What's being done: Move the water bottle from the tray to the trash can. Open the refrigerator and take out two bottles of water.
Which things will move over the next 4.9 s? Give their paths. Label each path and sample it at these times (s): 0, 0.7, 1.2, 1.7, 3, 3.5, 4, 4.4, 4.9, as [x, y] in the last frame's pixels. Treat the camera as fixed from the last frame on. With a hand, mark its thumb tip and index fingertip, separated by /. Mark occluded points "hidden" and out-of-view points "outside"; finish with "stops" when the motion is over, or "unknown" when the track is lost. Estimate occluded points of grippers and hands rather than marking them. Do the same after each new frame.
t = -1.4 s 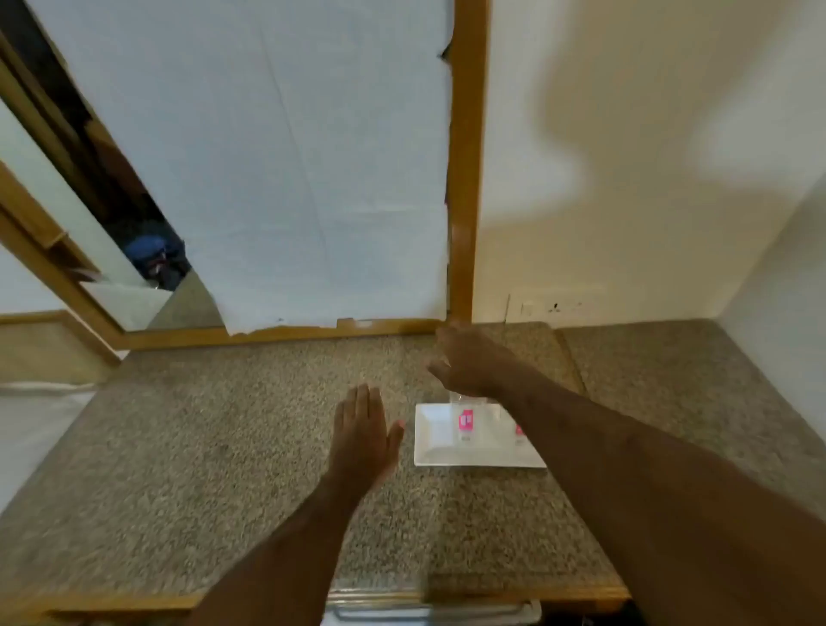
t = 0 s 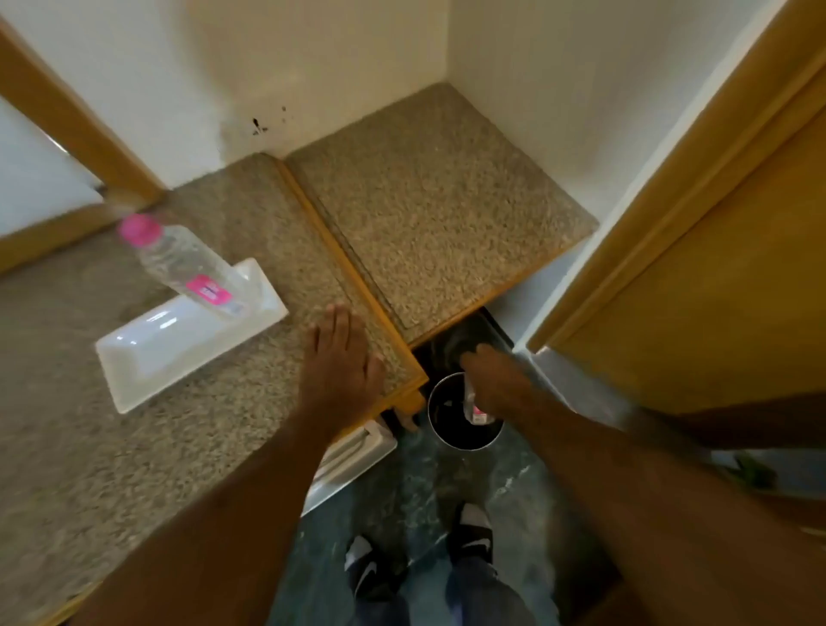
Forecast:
clear water bottle with pink cap: [476, 403] [443, 411] stops
white mini refrigerator door: [351, 467] [351, 467] [351, 467] [314, 484] [414, 558] [430, 545] stops
clear water bottle with pink cap: hidden hidden hidden hidden [364, 484] [364, 484] [367, 482] [352, 509] [304, 545]
clear water bottle with pink cap: hidden hidden hidden hidden [374, 511] [374, 511] [374, 511] [370, 527] [366, 531]
left hand: [372, 353]/[355, 318] [338, 381]/[323, 346] outside/[176, 585] [229, 565]/[209, 545] [300, 613]/[290, 579] [352, 498]/[354, 490] [359, 500]/[367, 485] [349, 519]/[345, 508] [311, 553]/[295, 535]
right hand: [480, 394]/[470, 371] [452, 443]/[456, 410] [275, 551]/[282, 515] [269, 526]/[276, 504] [377, 568]/[385, 573] [376, 543]/[373, 529] [366, 517]/[381, 502] [374, 522]/[376, 524] [384, 534]/[385, 512]

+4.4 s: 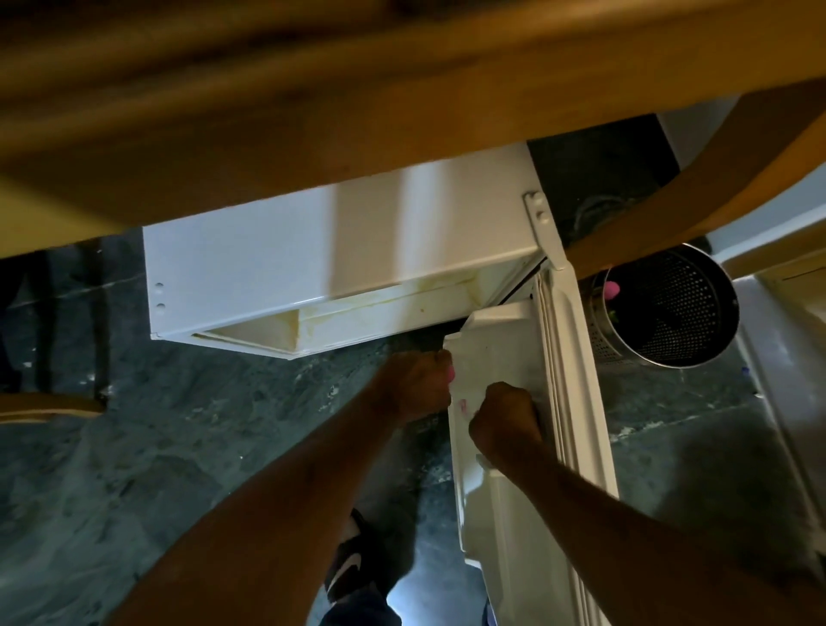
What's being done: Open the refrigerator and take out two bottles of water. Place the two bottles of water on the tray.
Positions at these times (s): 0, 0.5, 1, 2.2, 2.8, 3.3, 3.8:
clear water bottle with pink cap: [450, 377] [409, 393] [353, 464] outside hidden hidden hidden
clear water bottle with pink cap: [475, 413] [606, 416] [640, 482] [356, 538] hidden hidden hidden
left hand: [444, 389]/[441, 371] [424, 414]/[397, 369] [370, 484]/[332, 464] outside unknown
right hand: [481, 409]/[484, 413] [665, 442]/[663, 392] [653, 496]/[667, 473] [342, 548]/[364, 466] unknown

